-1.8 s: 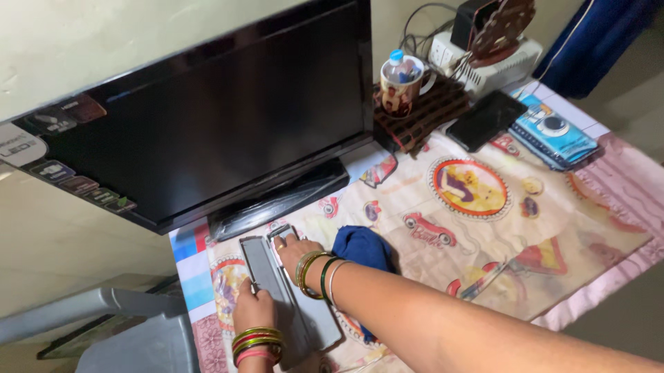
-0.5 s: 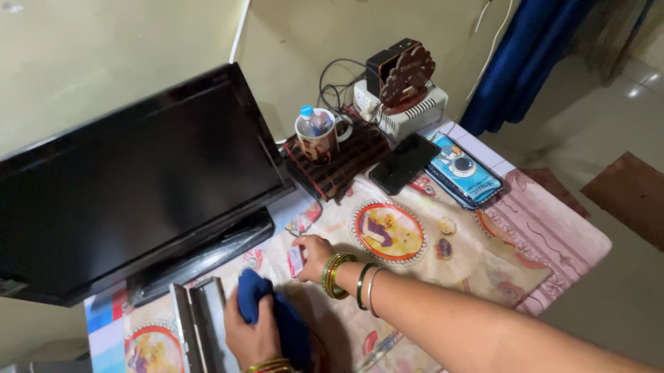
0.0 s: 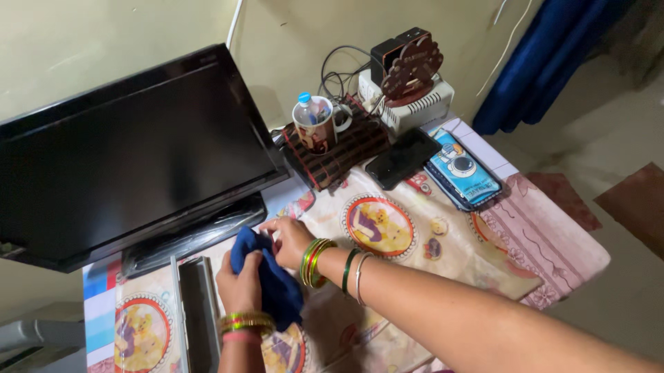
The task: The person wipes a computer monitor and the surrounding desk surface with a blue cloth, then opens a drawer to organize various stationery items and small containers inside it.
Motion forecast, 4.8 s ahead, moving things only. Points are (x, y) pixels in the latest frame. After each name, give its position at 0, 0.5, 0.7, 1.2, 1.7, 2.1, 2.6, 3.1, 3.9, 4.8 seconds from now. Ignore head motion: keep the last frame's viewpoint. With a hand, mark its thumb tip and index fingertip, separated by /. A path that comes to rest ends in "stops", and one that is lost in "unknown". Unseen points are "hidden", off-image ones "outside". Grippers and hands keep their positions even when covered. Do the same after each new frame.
blue cloth: (268, 278) (297, 282) (321, 247) stops
small clear plastic box with pink label: (271, 236) (275, 210) (285, 204) (297, 128) (312, 108) (321, 106) (323, 109) (318, 100) (325, 109) (303, 125)
left hand: (253, 252)/(248, 247) (273, 254)/(281, 246) (258, 223)/(256, 217) (294, 130)/(284, 118) (309, 111)/(300, 99) (320, 110)/(311, 98) (322, 109)/(309, 107) (316, 99)/(305, 97) (324, 109)/(315, 107) (299, 120)/(299, 113)
right hand: (273, 254)/(263, 231) (273, 226)/(272, 202) (286, 222)/(279, 185) (316, 153)/(321, 115) (340, 152)/(326, 118) (338, 157)/(330, 116) (341, 163)/(337, 125) (344, 165)/(338, 145) (348, 160)/(344, 153) (352, 149)/(342, 135)

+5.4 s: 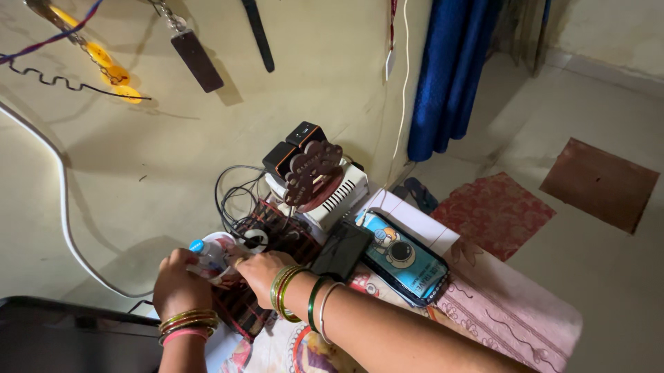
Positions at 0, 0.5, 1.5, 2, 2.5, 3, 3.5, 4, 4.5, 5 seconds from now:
left hand: (195, 271)/(194, 259) (193, 295)/(192, 276) outside outside outside outside outside outside outside outside
right hand: (265, 286)/(248, 270) (273, 311)/(227, 262) outside outside outside outside outside outside outside outside

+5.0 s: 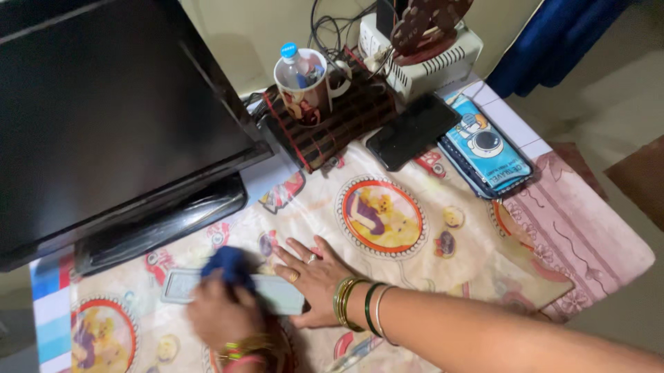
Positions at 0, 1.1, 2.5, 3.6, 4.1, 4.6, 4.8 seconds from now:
blue cloth: (230, 267) (266, 289) (240, 301) (256, 298) (190, 301) (159, 285) (188, 294)
long grey pencil case: (244, 291) (222, 291) (237, 284) (220, 293) (236, 296) (231, 291) (242, 293)
left hand: (234, 285)/(215, 272) (281, 304)/(257, 281) (263, 311)/(254, 297) (277, 314)/(267, 286) (228, 305)/(208, 282) (193, 300)/(174, 265) (214, 288)/(210, 268)
right hand: (302, 316)/(283, 269) (301, 304)/(273, 259) (302, 316)/(283, 261) (306, 307)/(274, 260) (290, 318)/(273, 262) stops

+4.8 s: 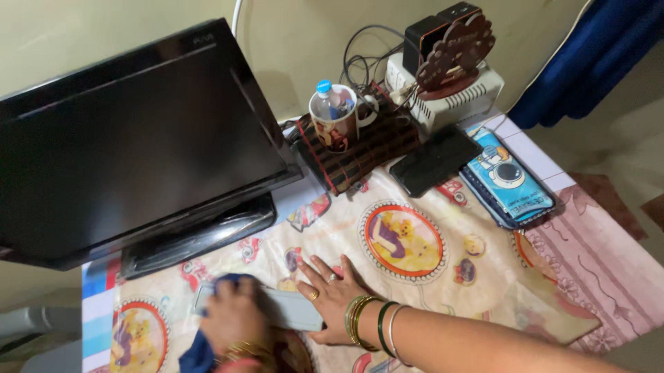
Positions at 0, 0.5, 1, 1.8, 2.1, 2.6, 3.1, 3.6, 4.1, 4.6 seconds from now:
blue cloth: (220, 306) (190, 294) (223, 311) (248, 301) (188, 297) (276, 333) (276, 335) (236, 311) (263, 353) (243, 354)
long grey pencil case: (270, 308) (259, 307) (262, 311) (243, 301) (260, 305) (244, 306) (248, 309) (262, 309) (248, 307) (251, 310)
left hand: (243, 301)/(240, 282) (215, 307)/(198, 280) (246, 326)/(235, 308) (267, 324)/(258, 297) (208, 304)/(201, 289) (305, 344)/(307, 315) (308, 341)/(310, 313) (258, 326)/(254, 300) (310, 342)/(309, 309) (281, 328)/(270, 321)
right hand: (313, 336)/(301, 283) (310, 336)/(301, 281) (313, 340)/(304, 285) (320, 335)/(300, 282) (314, 339)/(302, 284) (321, 324)/(291, 289) (331, 326)/(294, 292) (318, 347)/(294, 289) (326, 332)/(295, 288) (318, 345)/(295, 291)

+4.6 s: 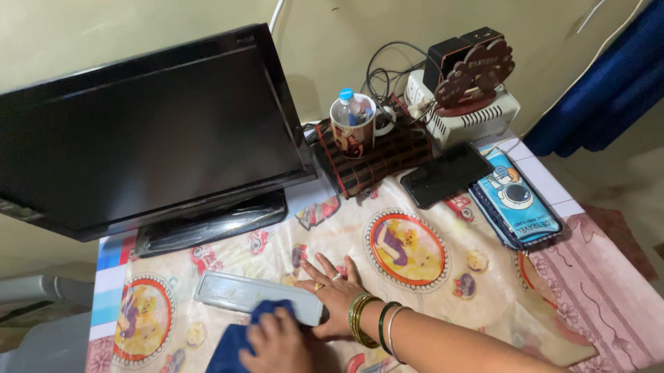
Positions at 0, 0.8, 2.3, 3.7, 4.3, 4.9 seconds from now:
blue cloth: (247, 337) (249, 350) (264, 312) (205, 293) (202, 312) (203, 329)
long grey pencil case: (258, 296) (255, 289) (246, 289) (261, 295) stops
left hand: (285, 317)/(275, 309) (287, 323)/(275, 305) (292, 314)/(288, 282) (219, 301)/(216, 275) (227, 313)/(219, 287) (230, 311)/(215, 286)
right hand: (317, 336)/(301, 284) (307, 327)/(302, 279) (315, 321)/(299, 275) (308, 332)/(300, 280) stops

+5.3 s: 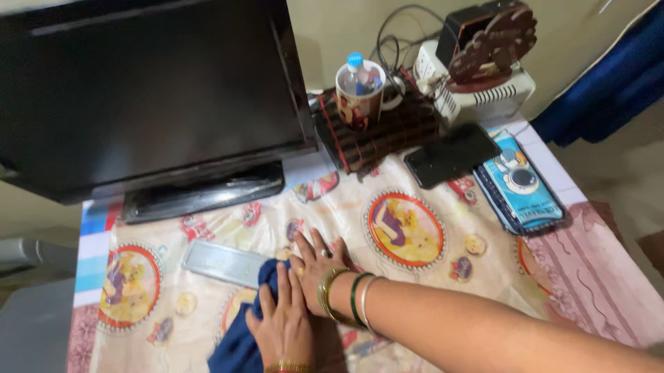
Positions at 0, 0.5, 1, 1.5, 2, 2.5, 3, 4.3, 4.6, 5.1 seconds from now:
blue cloth: (249, 326) (172, 279) (160, 294) (213, 277) (254, 288) (259, 284) (230, 284) (238, 304) (245, 312) (210, 320)
long grey pencil case: (234, 265) (245, 271) (244, 265) (260, 275) (260, 274) (246, 273) (263, 273) (251, 269) stops
left hand: (289, 299)/(283, 266) (198, 262)/(188, 232) (154, 293)/(122, 278) (221, 274)/(190, 255) (251, 286)/(240, 256) (269, 302)/(265, 269) (239, 286)/(236, 261) (208, 275)/(190, 272) (212, 284)/(193, 296) (227, 275)/(187, 256)
right hand: (305, 303)/(293, 253) (287, 310)/(292, 256) (303, 265)/(285, 254) (299, 301)/(299, 257) (301, 298)/(301, 258) (304, 299)/(306, 263) (304, 297)/(310, 267) (303, 294)/(306, 261) (304, 295)/(306, 265) (297, 300)/(304, 266)

